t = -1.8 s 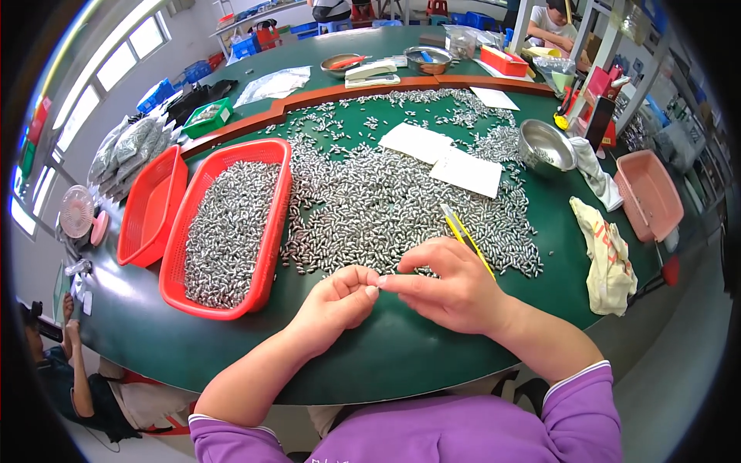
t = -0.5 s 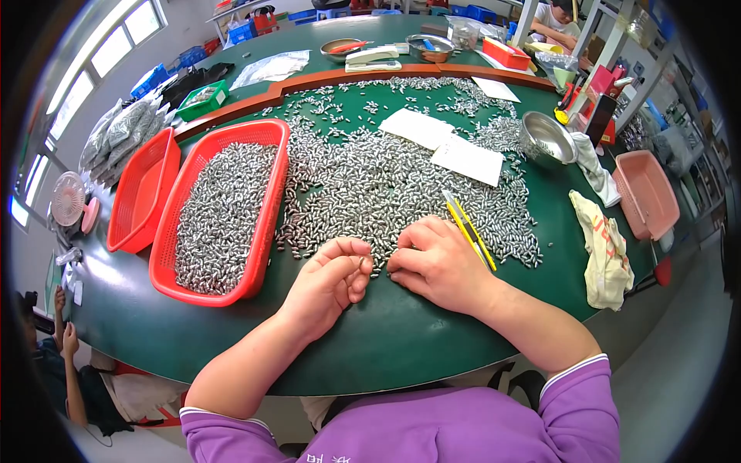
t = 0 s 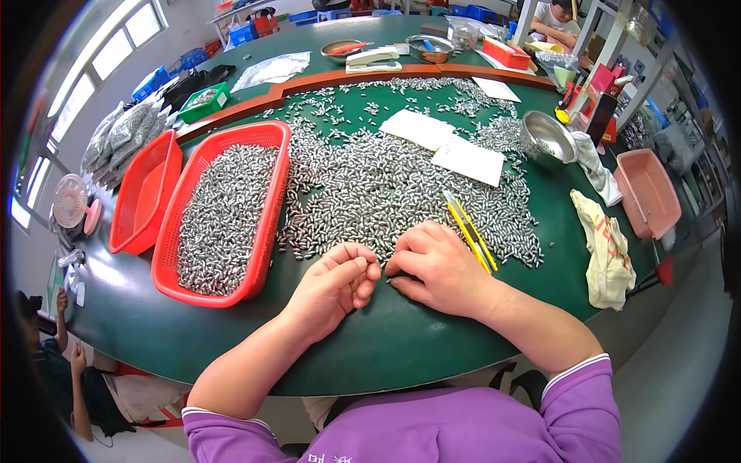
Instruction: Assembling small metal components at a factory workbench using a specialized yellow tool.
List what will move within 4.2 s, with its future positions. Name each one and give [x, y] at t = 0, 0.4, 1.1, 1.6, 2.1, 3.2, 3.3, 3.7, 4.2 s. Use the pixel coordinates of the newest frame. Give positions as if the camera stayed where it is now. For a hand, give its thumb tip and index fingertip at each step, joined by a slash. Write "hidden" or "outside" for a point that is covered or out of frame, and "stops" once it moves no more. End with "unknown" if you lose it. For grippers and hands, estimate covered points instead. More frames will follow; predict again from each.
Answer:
handful of small silver metal parts: [368, 266] [372, 267] [382, 279] [384, 284] [383, 276] hidden hidden [387, 281] [381, 277]
left hand: [361, 260]/[370, 256] [363, 259]/[373, 250] [373, 275]/[385, 268] [386, 283]/[388, 284] [379, 276]/[386, 274] [372, 271]/[381, 269] [378, 274]/[385, 274] [386, 281]/[388, 280] [377, 271]/[385, 274]
right hand: [399, 284]/[399, 273] [401, 265]/[406, 254] [404, 273]/[402, 265] [400, 278]/[391, 260] [403, 274]/[396, 264] [405, 270]/[406, 262] [402, 274]/[404, 264] [397, 283]/[397, 270] [400, 278]/[395, 267]

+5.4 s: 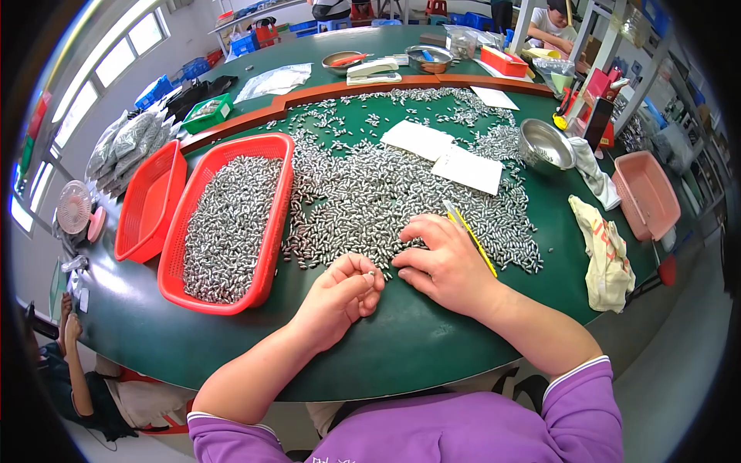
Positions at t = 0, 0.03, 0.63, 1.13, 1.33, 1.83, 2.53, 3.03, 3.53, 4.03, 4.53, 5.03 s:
handful of small silver metal parts: [373, 277] [373, 277] [388, 287] [383, 280] [383, 280] [372, 270] hidden hidden [385, 291] [387, 282] [383, 281] [370, 269]
left hand: [369, 275]/[374, 269] [369, 276]/[373, 268] [383, 285]/[389, 285] [379, 276]/[388, 279] [378, 276]/[389, 280] [366, 266]/[375, 270] [373, 276]/[374, 275] [381, 284]/[387, 278] [382, 284]/[389, 280] [383, 284]/[386, 283] [380, 279]/[386, 281] [364, 265]/[368, 267]
right hand: [410, 273]/[406, 263] [409, 275]/[407, 264] [397, 289]/[396, 278] [403, 287]/[395, 276] [402, 286]/[395, 275] [406, 276]/[400, 266] [404, 280]/[407, 272] [409, 271]/[413, 261] [405, 285]/[397, 271] stops

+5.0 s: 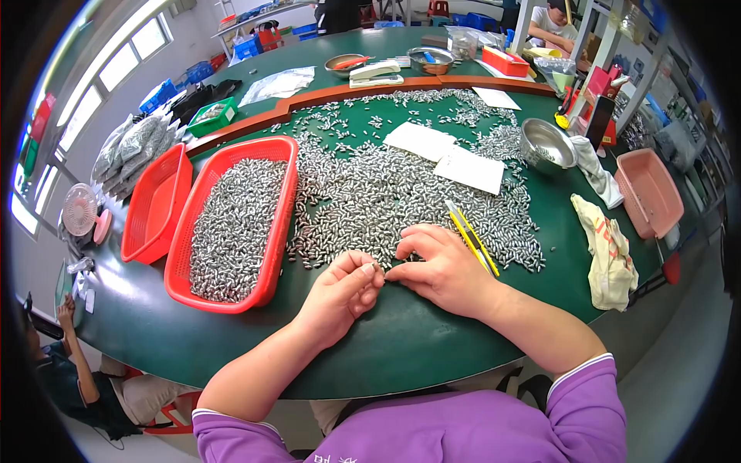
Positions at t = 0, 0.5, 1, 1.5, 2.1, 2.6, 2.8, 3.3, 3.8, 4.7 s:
handful of small silver metal parts: [373, 269] [366, 287] [368, 287] [369, 287] [368, 293] [383, 292] [388, 292] [390, 295] [389, 292] [378, 281]
left hand: [368, 264]/[371, 266] [370, 270]/[372, 273] [379, 287]/[372, 281] [388, 291]/[391, 277] [373, 276]/[385, 274] [387, 295]/[384, 288] [388, 295]/[384, 290] [387, 296]/[385, 292] [387, 295]/[387, 287] [372, 281]/[374, 282]
right hand: [406, 281]/[399, 275] [404, 278]/[406, 269] [413, 268]/[414, 257] [419, 251]/[413, 243] [415, 260]/[411, 247] [398, 297]/[391, 288] [399, 298]/[394, 288] [402, 299]/[396, 291] [403, 296]/[397, 287] [408, 283]/[404, 275]

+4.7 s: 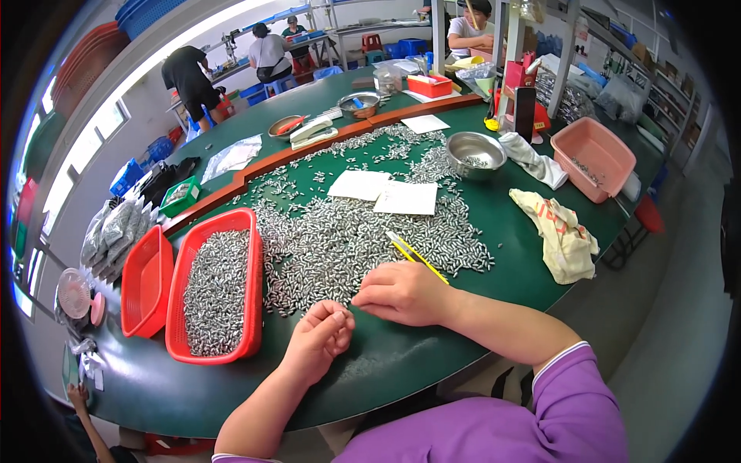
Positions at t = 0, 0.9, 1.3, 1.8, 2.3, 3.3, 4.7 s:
yellow utility knife: [416, 257] [416, 250] [377, 254] [372, 295] [375, 302] [380, 328] [427, 258]
handful of small silver metal parts: [344, 313] [337, 329] [333, 328] [328, 327] [329, 328] [350, 329] hidden
left hand: [338, 313]/[341, 314] [356, 328]/[349, 324] [356, 332]/[348, 328] [351, 325]/[345, 319] [355, 327]/[347, 322] [351, 335]/[343, 330] [323, 304]/[326, 307]
right hand: [369, 308]/[363, 302] [407, 246]/[407, 228] [364, 265]/[360, 241] [350, 308]/[344, 296] [355, 321]/[346, 308] [374, 334]/[367, 321] [369, 309]/[355, 308]

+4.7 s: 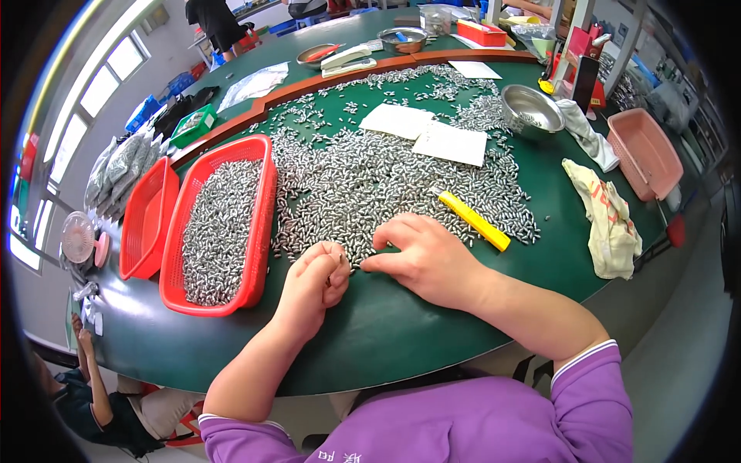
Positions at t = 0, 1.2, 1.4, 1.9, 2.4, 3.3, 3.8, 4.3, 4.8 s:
yellow utility knife: [471, 219] [471, 219] [471, 219] [471, 219] [471, 219] [456, 200] [411, 267] [409, 257] [403, 246]
handful of small silver metal parts: hidden [356, 266] [358, 270] [368, 277] [364, 266] [347, 284] [322, 264] [331, 263] [340, 268]
left hand: [337, 255]/[340, 260] [352, 266]/[356, 259] [354, 269]/[359, 259] [368, 278]/[373, 274] [360, 265]/[365, 268] [353, 260]/[362, 266] [318, 240]/[323, 244] [325, 241]/[336, 242] [333, 249]/[348, 248]
right hand: [390, 267]/[375, 264] [388, 262]/[391, 253] [388, 264]/[383, 252] [380, 277]/[375, 269] [384, 268]/[374, 257] [452, 201]/[456, 193] [390, 271]/[376, 261] [392, 267]/[384, 257] [394, 248]/[384, 235]

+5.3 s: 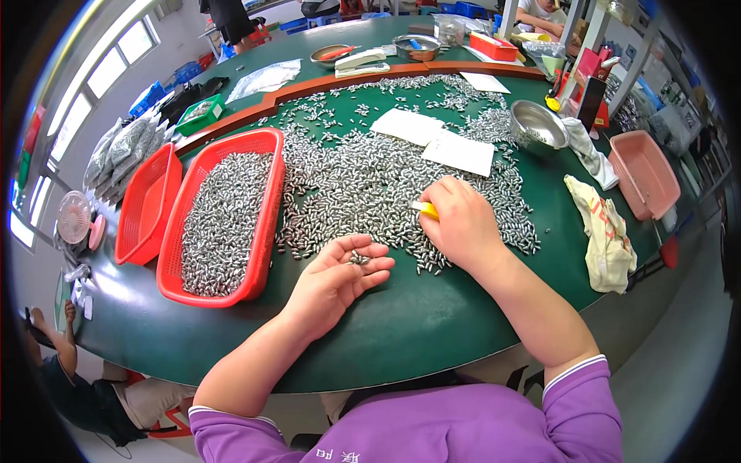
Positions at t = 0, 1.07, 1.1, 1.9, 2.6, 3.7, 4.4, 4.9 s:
yellow utility knife: [433, 211] [493, 212] stops
left hand: [358, 260]/[369, 240] [362, 263]/[376, 262] [362, 262]/[376, 261] [363, 275]/[379, 275] [394, 293]/[413, 241] [363, 245]/[372, 251] [370, 254]/[379, 256] [368, 253]/[378, 255]
right hand: [426, 212]/[430, 203] [507, 128]/[508, 127] [511, 131]/[512, 130] [516, 347]/[505, 327] [599, 329]/[601, 320] [384, 253]/[378, 245] [393, 249]/[386, 237] [397, 259]/[384, 246]

